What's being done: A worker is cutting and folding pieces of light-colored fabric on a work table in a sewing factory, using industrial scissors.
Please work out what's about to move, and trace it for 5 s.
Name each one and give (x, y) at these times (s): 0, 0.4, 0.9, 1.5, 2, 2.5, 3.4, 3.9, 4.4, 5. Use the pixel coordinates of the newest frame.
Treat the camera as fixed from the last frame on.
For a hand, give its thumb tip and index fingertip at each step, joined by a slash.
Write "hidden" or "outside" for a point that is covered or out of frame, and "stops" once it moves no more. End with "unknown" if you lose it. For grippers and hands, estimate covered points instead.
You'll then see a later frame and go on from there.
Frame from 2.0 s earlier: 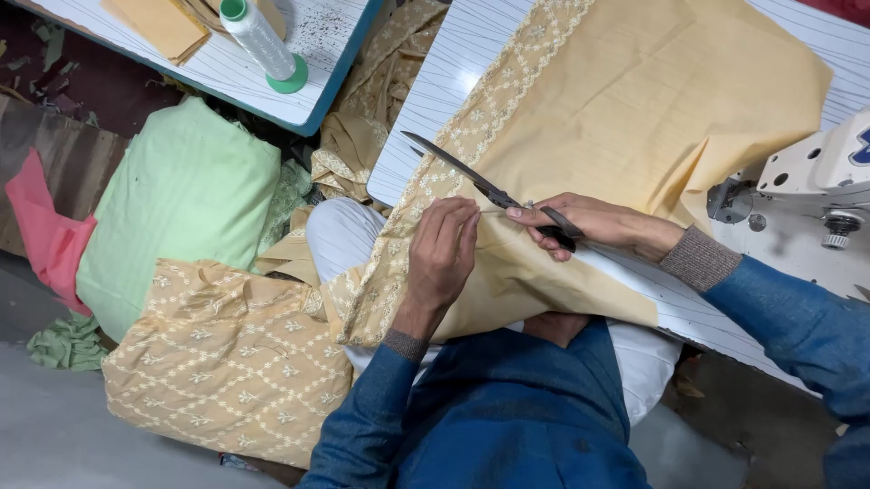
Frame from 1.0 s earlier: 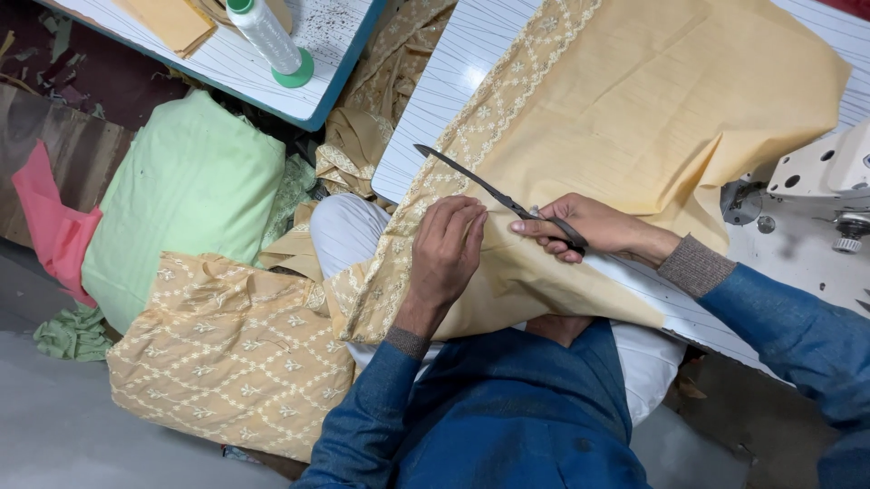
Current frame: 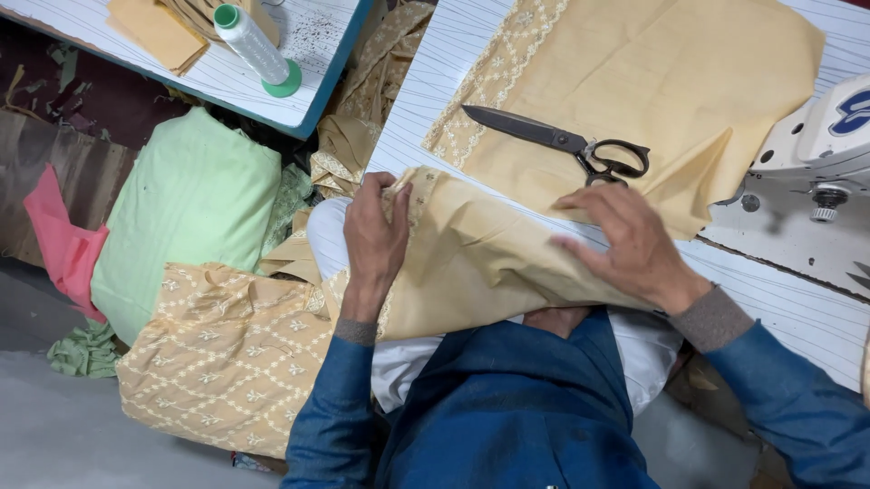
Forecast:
large black tailor's scissors: (565, 141) (565, 141) (565, 141) (565, 141) (565, 141) (565, 141) (569, 143) (651, 159) (704, 188) (818, 239)
beige fabric piece with embroidered border: (483, 265) (472, 289) (452, 482) (422, 358) (399, 340) (387, 329) (459, 370) stops
beige fabric piece with embroidered border: (639, 88) (639, 88) (639, 88) (639, 88) (639, 88) (639, 88) (645, 97) (550, 193) (574, 201) (574, 232)
left hand: (407, 190)/(397, 185) (339, 225)/(323, 226) (94, 435)/(109, 426) (253, 267)/(244, 257) (258, 271)/(264, 276) (238, 243)/(240, 248) (509, 129)/(520, 108) (493, 243)/(452, 199) (532, 181)/(513, 115) (493, 99)/(474, 93)
right hand: (555, 239)/(560, 205) (566, 256)/(571, 238) (742, 362)/(748, 341) (518, 255)/(526, 252) (459, 446)/(450, 386) (416, 439)/(424, 431) (575, 172)/(590, 143) (661, 192)/(676, 187) (714, 214)/(729, 209) (755, 225)/(748, 215)

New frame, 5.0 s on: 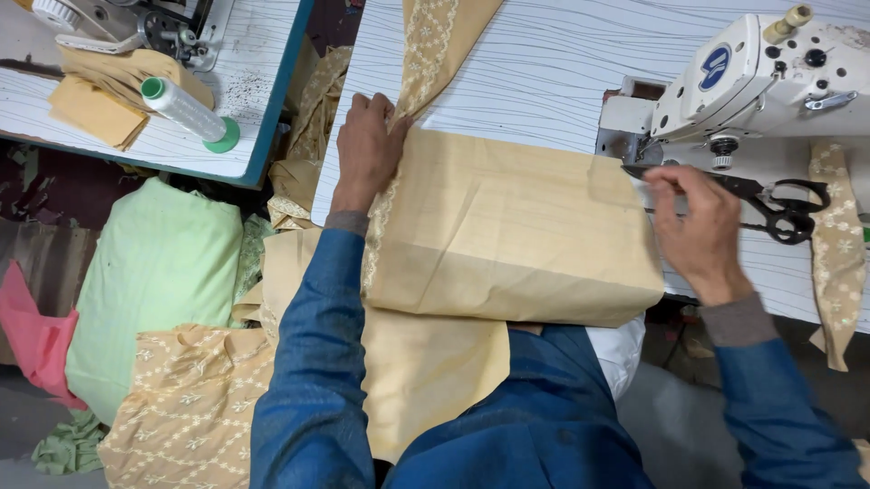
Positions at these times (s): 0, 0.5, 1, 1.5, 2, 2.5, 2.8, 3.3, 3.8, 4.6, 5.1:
beige fabric piece with embroidered border: (514, 224) (453, 217) (450, 200) (486, 247) (516, 269) stops
beige fabric piece with embroidered border: (446, 41) (478, 54) (513, 46) (518, 72) (522, 66) (535, 82) (536, 84) (517, 82) stops
left hand: (407, 117)/(390, 115) (406, 104)/(428, 85) (361, 99)/(379, 81) (380, 168)/(367, 122) (449, 166)/(420, 117) (407, 114)/(393, 102) (391, 122)/(388, 115) (458, 173)/(423, 117) (452, 164)/(415, 114) (458, 188)/(420, 124) (457, 190)/(421, 127)
right hand: (657, 183)/(650, 176) (464, 44)/(433, 42) outside/(614, 13) (515, 230)/(523, 187) (564, 118)/(549, 107) (528, 149)/(526, 125) (529, 171)/(532, 132) (508, 225)/(537, 157) (518, 229)/(555, 156) (699, 199)/(716, 174) (790, 228)/(786, 192)

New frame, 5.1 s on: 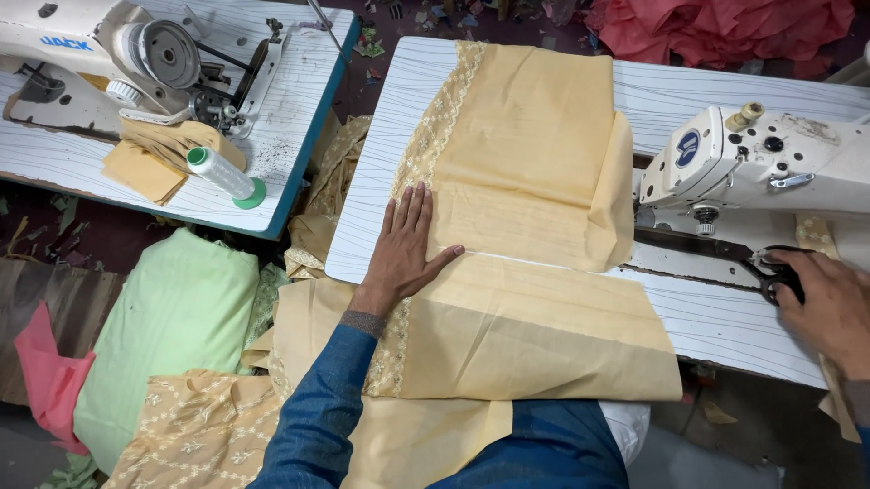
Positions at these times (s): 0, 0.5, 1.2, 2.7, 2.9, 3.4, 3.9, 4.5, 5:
large black tailor's scissors: (741, 254) (665, 253) (526, 250) (422, 236) (423, 236) (428, 240) (435, 243) (663, 275) (752, 245)
beige fabric piece with embroidered border: (523, 329) (523, 329) (499, 320) (488, 311) (490, 311) (497, 315) (506, 318) (516, 319) (516, 319)
left hand: (461, 248)/(429, 191) (430, 250)/(413, 251) (433, 262)/(422, 257) (419, 260)/(420, 255) (419, 260)/(420, 255) (420, 261)/(422, 256) (424, 261)/(422, 256) (422, 251)/(404, 213) (424, 254)/(405, 224)

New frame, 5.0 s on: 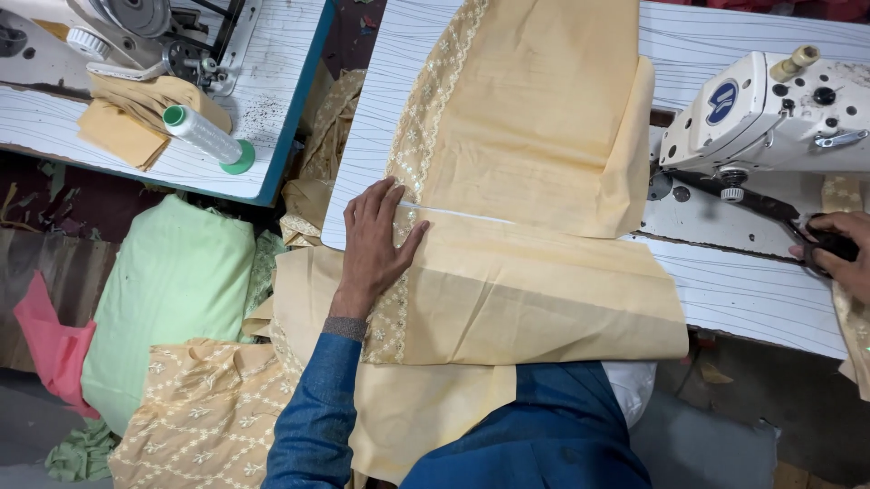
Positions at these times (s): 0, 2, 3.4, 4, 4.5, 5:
beige fabric piece with embroidered border: (523, 292) (333, 424) (367, 358) (401, 366) stops
beige fabric piece with embroidered border: (527, 115) (527, 115) (527, 115) (529, 119) (495, 204) (505, 189)
left hand: (424, 223)/(404, 190) outside (213, 301)/(184, 296) (462, 196)/(447, 145) (419, 210)/(409, 203) (463, 173)/(442, 130)
right hand: (796, 249)/(808, 222) (524, 306)/(501, 286) (450, 461)/(437, 412) (503, 239)/(518, 193) (527, 215)/(536, 179) (576, 160)/(587, 154)

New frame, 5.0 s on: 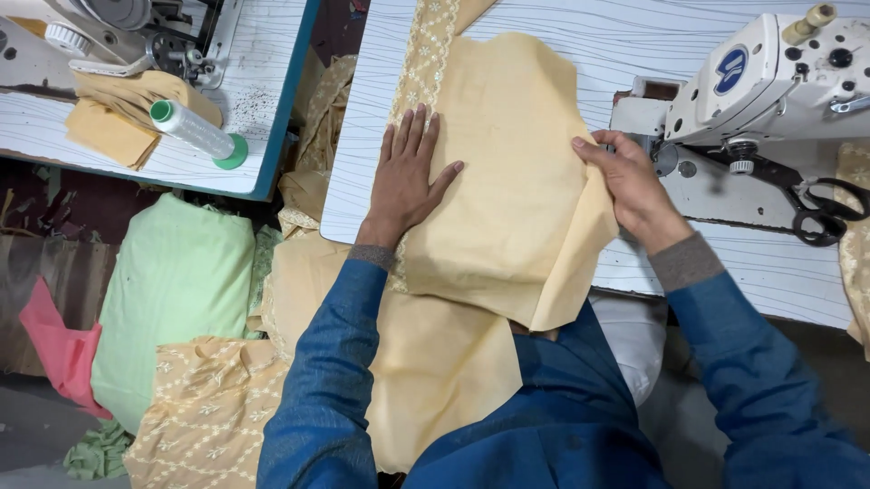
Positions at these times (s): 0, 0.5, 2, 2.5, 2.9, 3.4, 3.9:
beige fabric piece with embroidered border: (506, 177) (529, 193) (516, 208) stops
beige fabric piece with embroidered border: (451, 16) (451, 16) (506, 31) (565, 44) (544, 108) stops
left hand: (462, 162)/(438, 118) (434, 179)/(413, 197) (462, 159)/(419, 98) (464, 163)/(430, 116) (450, 179)/(412, 118) (452, 195)/(413, 138) (451, 234)/(406, 167)
right hand: (579, 143)/(590, 136) (632, 164)/(651, 135) outside (477, 134)/(497, 77) (518, 198)/(526, 139) (519, 297)/(511, 222) (537, 255)/(546, 187)

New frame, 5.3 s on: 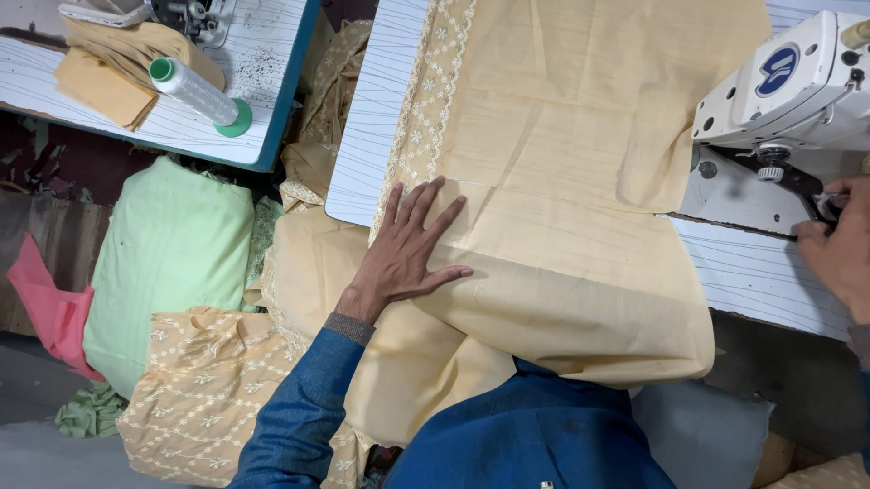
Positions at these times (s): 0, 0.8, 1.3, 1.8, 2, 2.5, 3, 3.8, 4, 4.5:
large black tailor's scissors: (799, 182) (811, 199) (821, 212) (547, 193) (528, 189) (461, 169) (436, 165) (435, 163) (435, 162) (447, 170)
beige fabric piece with embroidered border: (557, 285) (559, 283) (554, 278) (533, 278) (528, 272) (526, 257) (521, 257) (521, 258) (521, 257) (529, 261)
left hand: (473, 272)/(462, 195) (470, 227)/(461, 215) (462, 222)/(458, 214) (454, 217)/(448, 214) (450, 219)/(445, 216) (445, 218)/(449, 212) (445, 221)/(449, 211) (444, 220)/(449, 208) (443, 219)/(449, 209) (453, 218)/(445, 206)

